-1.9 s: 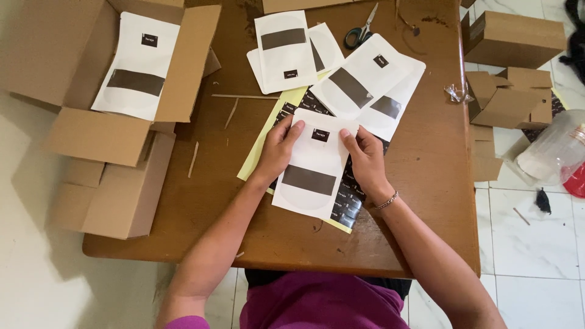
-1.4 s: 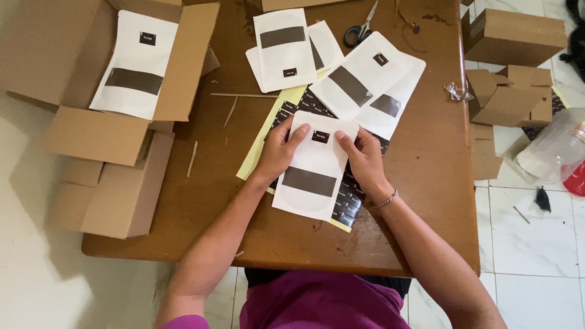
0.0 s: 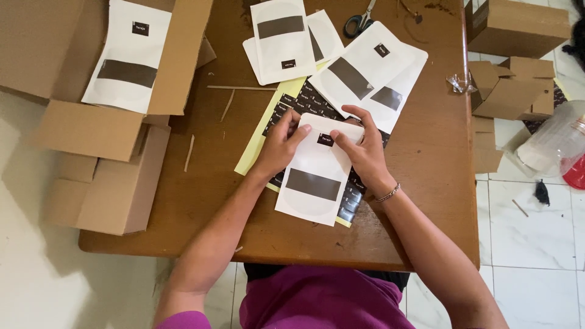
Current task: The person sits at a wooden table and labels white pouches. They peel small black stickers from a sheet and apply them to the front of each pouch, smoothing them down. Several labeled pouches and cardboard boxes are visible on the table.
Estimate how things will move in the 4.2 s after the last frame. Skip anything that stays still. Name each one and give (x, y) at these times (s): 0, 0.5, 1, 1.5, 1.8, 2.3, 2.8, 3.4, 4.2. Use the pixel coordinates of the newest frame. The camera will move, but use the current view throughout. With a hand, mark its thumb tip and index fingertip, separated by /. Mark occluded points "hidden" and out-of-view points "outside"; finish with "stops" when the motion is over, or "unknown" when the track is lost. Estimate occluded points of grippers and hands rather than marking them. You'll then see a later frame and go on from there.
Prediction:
left hand: (308, 127)/(304, 130) (309, 123)/(308, 124) (297, 122)/(297, 123) (292, 118)/(293, 119) (291, 113)/(292, 116) (302, 118)/(303, 125) (317, 120)/(312, 130) (325, 125)/(313, 134) (324, 127)/(314, 138)
right hand: (335, 130)/(347, 103) (341, 128)/(351, 104) (343, 130)/(350, 106) (347, 128)/(348, 111) (348, 125)/(347, 131) (349, 123)/(345, 132) (343, 122)/(342, 133) (337, 121)/(339, 133) (329, 132)/(336, 139)

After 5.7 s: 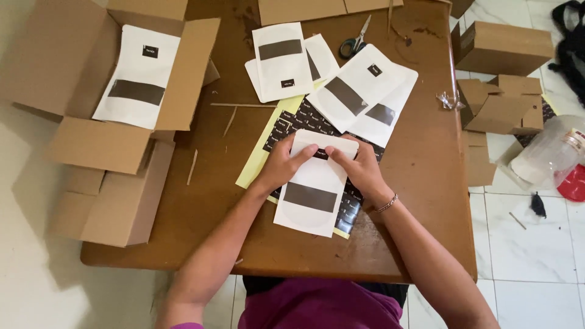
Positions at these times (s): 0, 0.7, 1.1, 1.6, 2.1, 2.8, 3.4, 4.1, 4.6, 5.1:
left hand: (323, 147)/(312, 154) (313, 134)/(305, 145) (299, 131)/(302, 136) (290, 132)/(299, 136) (309, 132)/(311, 137) (306, 129)/(303, 139) (322, 156)/(317, 147) (323, 154)/(321, 149) (325, 151)/(318, 157) (324, 145)/(314, 157)
right hand: (326, 147)/(330, 152) (333, 138)/(329, 145) (344, 142)/(335, 148) (349, 143)/(338, 143) (357, 139)/(343, 139) (325, 146)/(325, 157) (329, 140)/(333, 143) (322, 150)/(335, 138) (323, 146)/(337, 133) (328, 141)/(337, 136)

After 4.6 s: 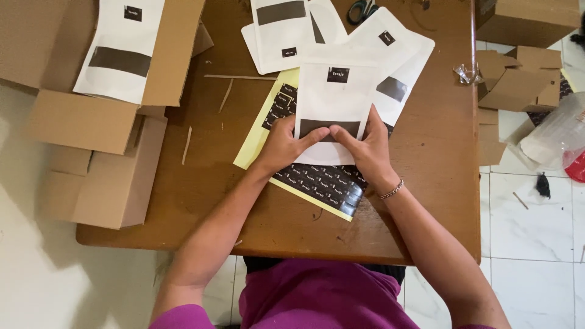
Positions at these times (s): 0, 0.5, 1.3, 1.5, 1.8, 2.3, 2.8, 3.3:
left hand: (331, 129)/(322, 135) (329, 122)/(318, 135) (326, 127)/(321, 126) (316, 111)/(310, 121) (326, 125)/(318, 123) (322, 126)/(312, 99) (318, 111)/(316, 104) (297, 109)/(305, 126)
right hand: (329, 124)/(345, 109) (335, 118)/(344, 113) (338, 116)/(343, 114) (325, 129)/(331, 128) (332, 128)/(337, 123) (331, 125)/(335, 126) (343, 117)/(341, 134) (332, 121)/(335, 131)

